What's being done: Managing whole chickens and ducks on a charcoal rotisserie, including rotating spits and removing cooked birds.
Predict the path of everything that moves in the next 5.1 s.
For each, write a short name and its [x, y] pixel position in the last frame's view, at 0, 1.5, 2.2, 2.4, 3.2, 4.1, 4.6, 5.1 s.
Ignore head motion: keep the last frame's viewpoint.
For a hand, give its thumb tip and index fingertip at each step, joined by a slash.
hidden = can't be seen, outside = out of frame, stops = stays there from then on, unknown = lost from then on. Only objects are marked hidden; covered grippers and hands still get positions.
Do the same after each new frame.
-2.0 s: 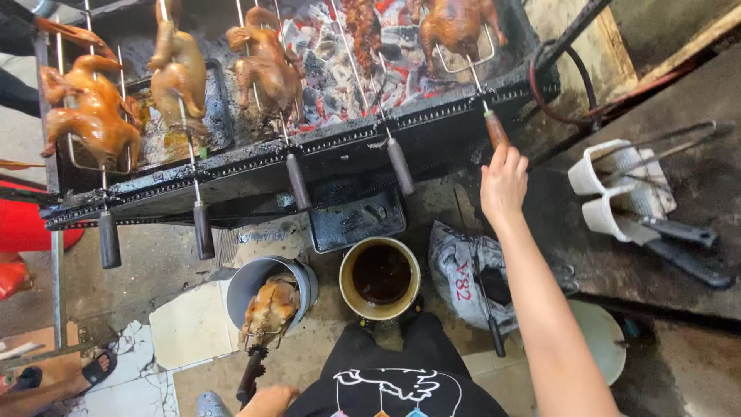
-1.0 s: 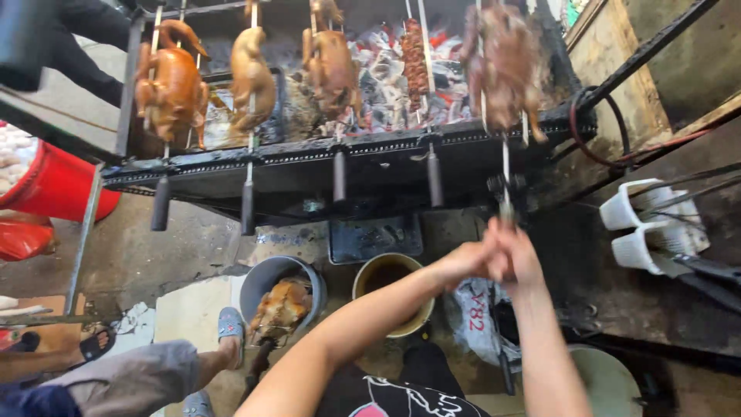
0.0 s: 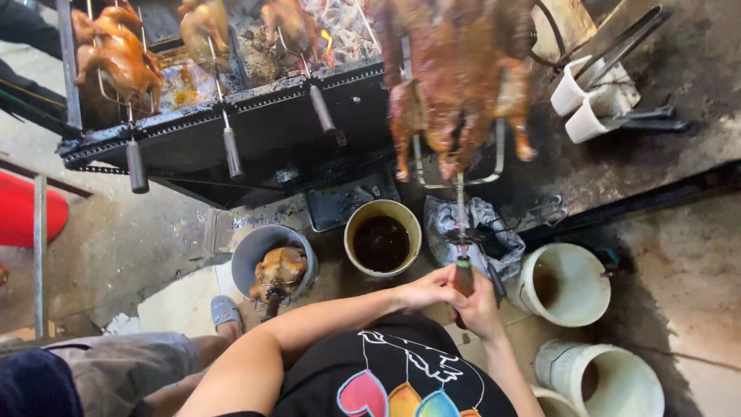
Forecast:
roast duck on spit with brown wooden handle: [456, 75] [411, 52] [419, 66] [429, 62] [427, 47] [433, 52] stops
dark-handled kitchen knife: [639, 115] [624, 108] [392, 59] [373, 61] [362, 49] [348, 44] [378, 29] [337, 44]
left hand: [463, 302]/[468, 288] [467, 226]/[455, 231] [463, 228]/[461, 233] [465, 228]/[460, 231] [465, 228]/[461, 234] [471, 228]/[464, 233] [473, 229]/[460, 237] [470, 218]/[466, 230]
right hand: [448, 288]/[451, 281] [652, 104]/[662, 94] [407, 114]/[413, 77] [381, 113]/[387, 77] [362, 102]/[373, 64] [349, 111]/[360, 72] [400, 70]/[399, 42] [344, 116]/[352, 74]

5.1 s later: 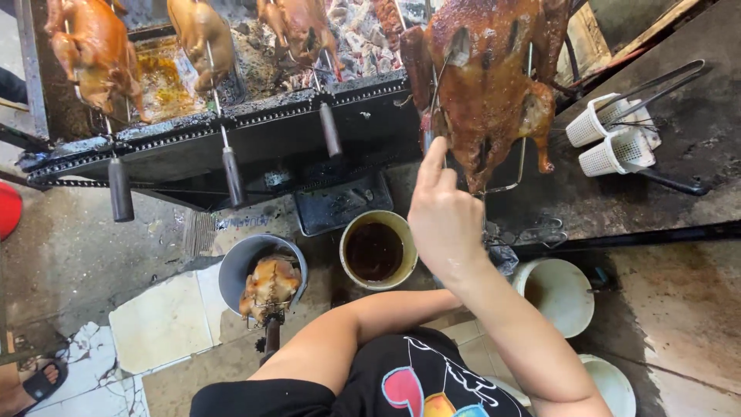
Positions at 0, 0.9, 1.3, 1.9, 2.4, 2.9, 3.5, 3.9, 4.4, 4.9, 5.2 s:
roast duck on spit with brown wooden handle: [486, 81] [494, 78] [493, 82] [482, 75] [423, 97] [465, 90] [450, 159] [426, 126] [359, 2] [292, 7] [299, 12]
roast duck on spit with black handle: [299, 29] [299, 29] [299, 29] [299, 29] [299, 29] [299, 29] [299, 29] [305, 18] outside outside outside
dark-handled kitchen knife: [435, 104] [451, 100] [432, 102] [508, 121] [644, 152] [654, 162] stops
left hand: [508, 266]/[504, 277] [509, 266]/[505, 276] [507, 270]/[505, 273] [505, 281]/[493, 283] [419, 275]/[440, 310] [435, 261]/[483, 262] [325, 132]/[330, 145] [329, 104]/[341, 122] [257, 92]/[256, 88] [210, 74]/[210, 74] [251, 74]/[248, 76]
right hand: [426, 181]/[446, 138] [447, 173]/[469, 132] [429, 176]/[438, 135] [509, 179]/[524, 146] [679, 153]/[679, 155] [463, 271]/[468, 259] [471, 301]/[477, 299] [459, 261]/[467, 257] [377, 136]/[386, 142] [310, 86]/[311, 93] [313, 101]/[313, 113]

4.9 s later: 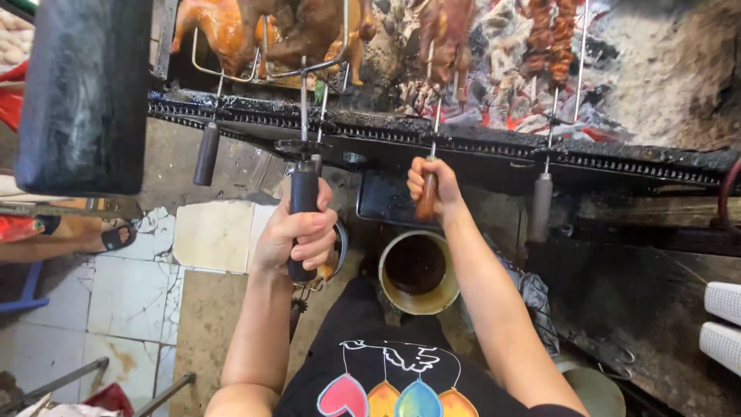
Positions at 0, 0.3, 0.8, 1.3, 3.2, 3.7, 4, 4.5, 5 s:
roast duck on spit with black handle: [310, 29] [388, 38] outside outside outside stops
left hand: [318, 218]/[318, 204] [363, 240]/[360, 226] [581, 261]/[569, 249] [699, 232]/[682, 225] unknown
right hand: [426, 162]/[422, 171] [420, 169]/[414, 182] [521, 345]/[502, 343] [581, 386]/[560, 379] [476, 368]/[471, 344] outside outside [519, 393]/[528, 388] [500, 371]/[505, 361]

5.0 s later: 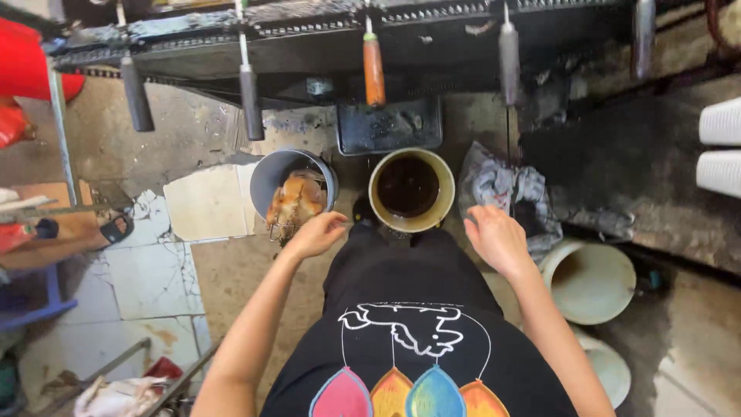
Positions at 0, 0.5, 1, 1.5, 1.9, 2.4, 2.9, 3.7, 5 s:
long metal charcoal tongs: [585, 218] [610, 208] [638, 198] [590, 224] [578, 223] [590, 240] [519, 226] [519, 210] [664, 196]
left hand: [342, 231]/[344, 220] [371, 251]/[368, 241] [382, 278]/[372, 256] [406, 263]/[400, 244] [417, 251]/[410, 246] [410, 251]/[405, 248] [414, 249]/[411, 246] [412, 246]/[409, 243] [362, 85]/[394, 93]
right hand: [468, 221]/[472, 213] [495, 258]/[500, 253] [621, 213]/[630, 204] [589, 223]/[590, 221] [582, 230]/[584, 229] [620, 264]/[624, 262] [513, 250]/[513, 255] [515, 215]/[517, 224] [640, 305]/[667, 298]

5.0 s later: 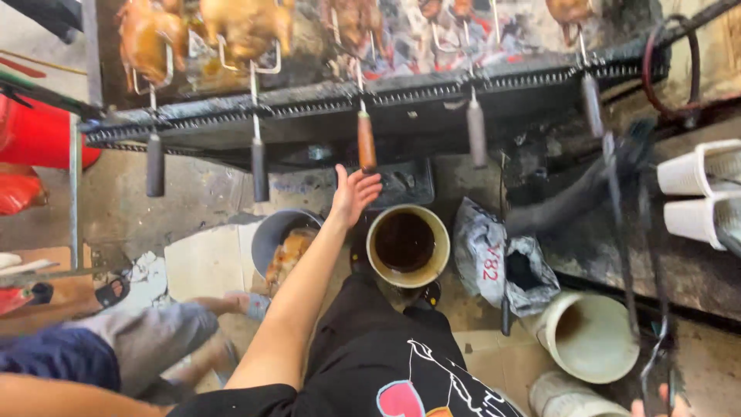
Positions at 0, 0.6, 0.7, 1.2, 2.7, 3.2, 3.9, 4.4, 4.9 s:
roast duck on spit with brown wooden handle: [353, 25] outside outside outside [336, 28] [370, 95] stops
long metal charcoal tongs: [643, 266] [450, 40] [420, 35] outside [557, 268] [549, 303] [549, 274] [568, 314] [546, 198]
long curved charcoal stick: [579, 191] outside [338, 3] [299, 12] hidden hidden hidden hidden hidden
thick charcoal log: hidden hidden hidden hidden hidden hidden hidden [553, 247] [505, 84]
left hand: [339, 169]/[371, 174] outside/[238, 11] outside/[228, 2] [225, 14]/[223, 23] [367, 117]/[345, 113] [375, 262]/[370, 262] [350, 309]/[347, 308] [371, 285]/[369, 287] [331, 136]/[363, 143]
right hand: [639, 387]/[665, 380] [472, 109]/[484, 95] [446, 87]/[459, 79] [365, 26]/[374, 19] [563, 363]/[586, 339] [547, 353]/[561, 342] [545, 283]/[547, 283] [584, 363]/[595, 354] [578, 305]/[596, 280]

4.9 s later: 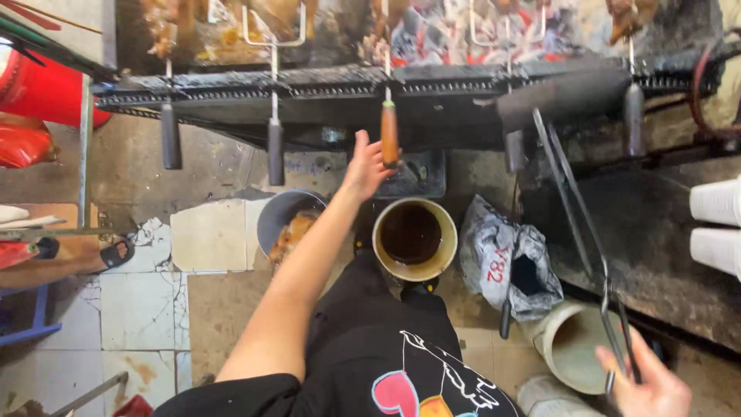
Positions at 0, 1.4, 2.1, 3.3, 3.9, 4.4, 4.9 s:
roast duck on spit with brown wooden handle: [388, 17] [368, 92] [404, 100] hidden hidden [339, 179] [339, 179]
long metal charcoal tongs: [585, 232] [527, 207] [504, 222] [442, 116] [433, 120] [492, 119] [608, 117]
left hand: [360, 132]/[392, 143] [379, 106]/[380, 112] [421, 124]/[407, 121] [385, 268]/[360, 259] [391, 274]/[364, 264] [386, 263]/[380, 260] [398, 163]/[408, 178]
right hand: [602, 352]/[626, 329] [549, 307]/[565, 285] [527, 306]/[539, 279] [435, 133]/[431, 119] [437, 136]/[437, 129] unknown

